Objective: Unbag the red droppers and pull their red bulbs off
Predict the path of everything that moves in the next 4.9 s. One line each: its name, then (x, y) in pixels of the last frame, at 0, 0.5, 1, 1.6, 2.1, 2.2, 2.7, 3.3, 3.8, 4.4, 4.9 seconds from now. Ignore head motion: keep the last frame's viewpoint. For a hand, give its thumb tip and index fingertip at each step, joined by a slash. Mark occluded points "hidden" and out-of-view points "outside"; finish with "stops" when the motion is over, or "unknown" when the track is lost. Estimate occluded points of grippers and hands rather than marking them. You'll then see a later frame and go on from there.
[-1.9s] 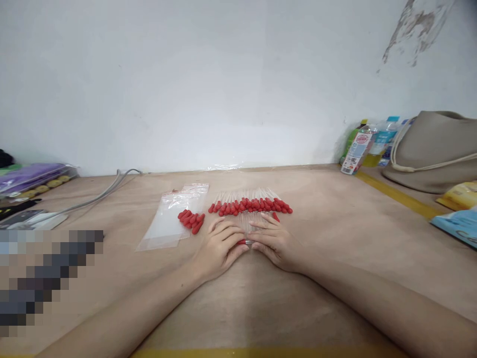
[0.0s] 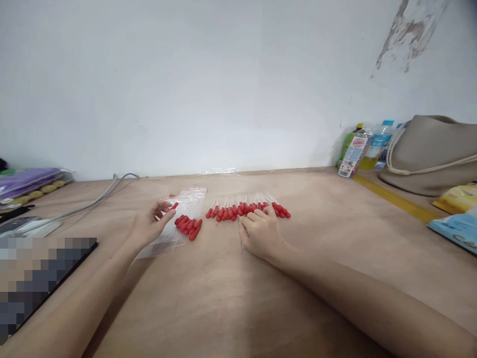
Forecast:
red rubber bulb: (174, 206) (178, 216) hidden hidden hidden hidden hidden hidden hidden hidden hidden
red rubber bulb: (209, 213) (209, 213) (209, 213) (207, 208) (235, 243) (237, 244) (239, 249) (241, 255) (240, 259) (185, 215) (178, 220)
clear glass dropper tube: (216, 202) (216, 202) (216, 202) (214, 196) (251, 241) (251, 243) (250, 248) (249, 255) (251, 258) (268, 228) (244, 229)
left hand: (175, 210)/(171, 206) (184, 213)/(185, 217) (202, 214)/(202, 213) (204, 216)/(204, 214) (226, 249)/(233, 243) (227, 249)/(235, 241) (244, 252)/(252, 246) (242, 257)/(246, 254) (237, 256)/(241, 255) (188, 217)/(187, 213) (189, 214)/(187, 215)
right hand: (244, 224)/(244, 228) (233, 234)/(240, 237) (252, 234)/(256, 234) (271, 236)/(265, 222) (258, 248)/(250, 230) (258, 246)/(250, 237) (256, 253)/(247, 243) (261, 257)/(251, 252) (270, 257)/(257, 251) (275, 234)/(266, 228) (249, 226)/(249, 231)

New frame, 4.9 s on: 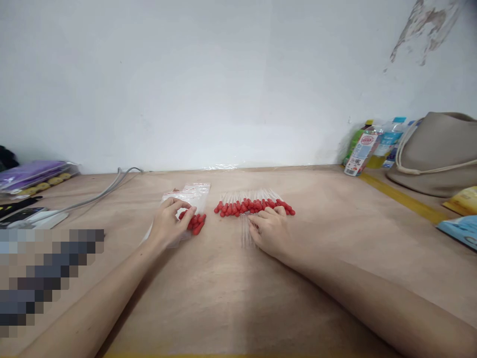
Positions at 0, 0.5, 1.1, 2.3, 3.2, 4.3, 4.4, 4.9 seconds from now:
red rubber bulb: (218, 208) (218, 208) (214, 197) (241, 244) (181, 195) hidden hidden hidden
clear glass dropper tube: (224, 197) (225, 197) (222, 182) (247, 244) (261, 225) hidden hidden hidden
left hand: (194, 209)/(191, 210) (221, 202)/(213, 207) (216, 200)/(212, 205) (243, 246)/(248, 243) (184, 199)/(187, 196) (213, 202)/(208, 208) (218, 199)/(210, 209) (221, 202)/(213, 210)
right hand: (253, 222)/(252, 227) (239, 239)/(245, 229) (263, 219)/(261, 209) (256, 247)/(247, 244) (270, 234)/(261, 226) (231, 235)/(235, 237) (225, 241)/(235, 238) (223, 243)/(236, 235)

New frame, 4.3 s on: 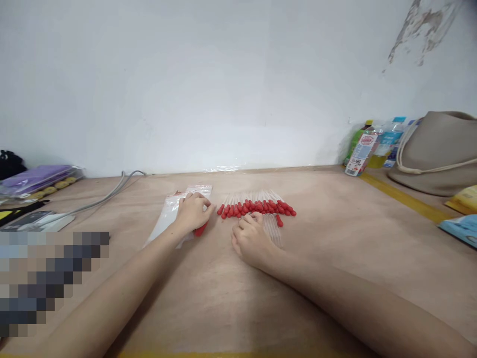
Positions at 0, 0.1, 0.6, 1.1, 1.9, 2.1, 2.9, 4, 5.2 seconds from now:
red rubber bulb: (220, 210) (220, 210) (221, 207) (230, 230) (246, 243) (245, 245) (238, 248) hidden hidden
clear glass dropper tube: (227, 199) (227, 199) (226, 198) (249, 229) (252, 243) (251, 245) (267, 231) hidden hidden
red rubber bulb: hidden hidden hidden hidden hidden hidden hidden (224, 214) (243, 237)
left hand: (214, 204)/(210, 210) (219, 201)/(212, 211) (222, 203)/(215, 211) (228, 230)/(229, 226) (245, 246)/(251, 241) (246, 248)/(250, 245) (235, 246)/(242, 242) (212, 208)/(211, 209) (235, 237)/(235, 238)
right hand: (233, 236)/(237, 238) (227, 242)/(237, 239) (225, 244)/(238, 236) (265, 232)/(267, 212) (257, 246)/(250, 241) (258, 248)/(252, 247) (276, 237)/(269, 232) (240, 235)/(236, 231) (266, 239)/(264, 216)

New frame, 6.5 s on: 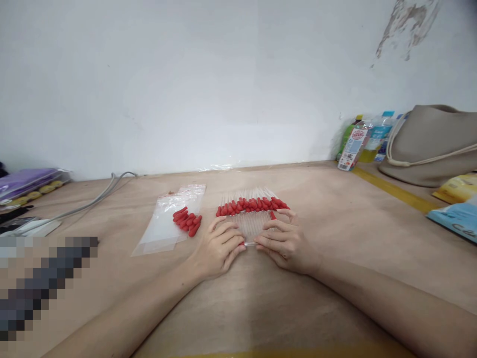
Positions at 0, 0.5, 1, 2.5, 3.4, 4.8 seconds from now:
red rubber bulb: (241, 245) (227, 239) (179, 202) hidden hidden hidden
clear glass dropper tube: (250, 244) (263, 227) (265, 219) hidden hidden hidden
red rubber bulb: hidden hidden hidden hidden (224, 208) (234, 235)
left hand: (242, 246)/(246, 244) (225, 235)/(230, 232) (183, 203)/(176, 202) (232, 206)/(231, 203) (227, 203)/(225, 208) (229, 239)/(230, 239)
right hand: (260, 243)/(255, 244) (273, 229)/(268, 227) (271, 223)/(266, 221) (242, 233)/(248, 229) (218, 262)/(213, 245) (260, 243)/(259, 217)

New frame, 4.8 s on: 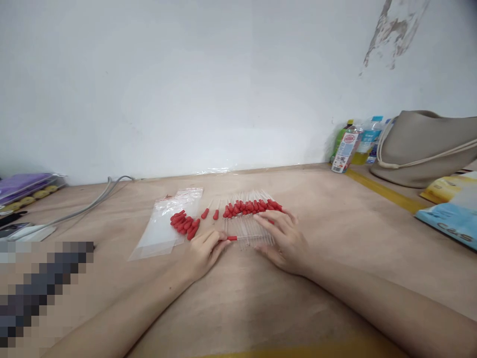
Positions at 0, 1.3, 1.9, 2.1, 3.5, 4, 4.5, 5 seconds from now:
red rubber bulb: (231, 238) (238, 251) (191, 200) (174, 193) hidden hidden hidden hidden
clear glass dropper tube: (250, 238) (247, 251) (268, 211) (266, 216) hidden hidden hidden hidden
red rubber bulb: (205, 214) (205, 214) (205, 214) (205, 214) (205, 214) (206, 205) (232, 236) (243, 242)
clear glass dropper tube: (212, 202) (212, 202) (212, 202) (212, 202) (212, 202) (213, 187) (250, 235) (249, 242)
left hand: (226, 242)/(228, 242) (239, 253)/(241, 252) (189, 207)/(195, 197) (176, 198)/(174, 189) (200, 207)/(197, 209) (209, 203)/(205, 208) (233, 239)/(236, 234) (244, 245)/(246, 240)
right hand: (257, 245)/(255, 219) (260, 252)/(248, 251) (277, 218)/(271, 211) (275, 220)/(268, 217) (279, 215)/(275, 215) (283, 214)/(283, 211) (263, 234)/(258, 219) (255, 242)/(250, 240)

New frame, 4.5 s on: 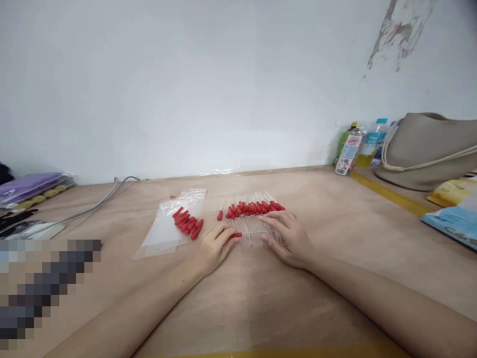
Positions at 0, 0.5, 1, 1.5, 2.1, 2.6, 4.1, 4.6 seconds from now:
red rubber bulb: (236, 236) (246, 242) (245, 246) (244, 248) (216, 208) (183, 206) hidden hidden
clear glass dropper tube: (253, 235) (252, 242) (252, 245) (253, 247) (266, 219) (270, 223) hidden hidden
glass dropper with red bulb: (221, 211) (221, 211) (221, 211) (221, 211) (221, 211) (221, 211) (237, 230) (248, 239)
left hand: (235, 239)/(238, 234) (246, 245)/(248, 240) (247, 248)/(247, 246) (245, 249)/(244, 250) (213, 212)/(218, 209) (185, 207)/(179, 205) (227, 237)/(225, 237) (239, 245)/(238, 244)
right hand: (265, 235)/(261, 220) (257, 242)/(252, 240) (259, 246)/(257, 246) (264, 247)/(259, 246) (277, 223)/(271, 218) (276, 223)/(272, 224) (269, 233)/(266, 210) (260, 240)/(254, 236)

